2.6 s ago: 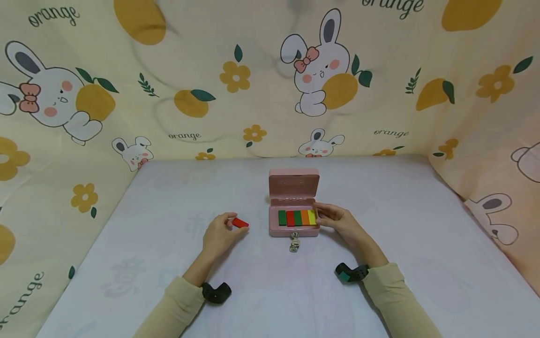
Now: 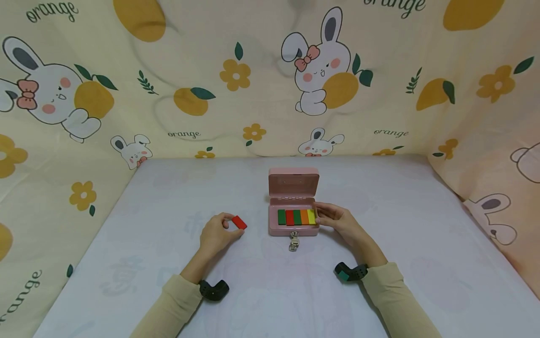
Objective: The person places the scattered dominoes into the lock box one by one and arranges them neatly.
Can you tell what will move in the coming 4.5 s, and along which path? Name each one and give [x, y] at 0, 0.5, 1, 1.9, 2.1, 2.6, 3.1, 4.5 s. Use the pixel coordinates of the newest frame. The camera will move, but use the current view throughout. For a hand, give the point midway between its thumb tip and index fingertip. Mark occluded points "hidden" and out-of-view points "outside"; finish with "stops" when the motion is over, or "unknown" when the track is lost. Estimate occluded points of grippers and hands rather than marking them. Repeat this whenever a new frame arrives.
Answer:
red domino: [240, 223] [241, 223] [244, 222] [249, 214] [251, 213] [254, 212] [259, 210] [270, 211]
left hand: [244, 225] [245, 225] [249, 223] [254, 215] [255, 214] [258, 213] [262, 211] [275, 211]

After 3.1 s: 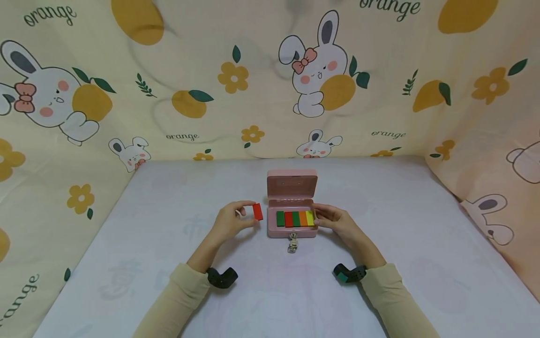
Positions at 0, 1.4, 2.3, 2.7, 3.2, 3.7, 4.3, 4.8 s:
red domino: [257, 212] [269, 213] [272, 213] [274, 214] [275, 215] stops
left hand: [261, 213] [273, 213] [278, 214] stops

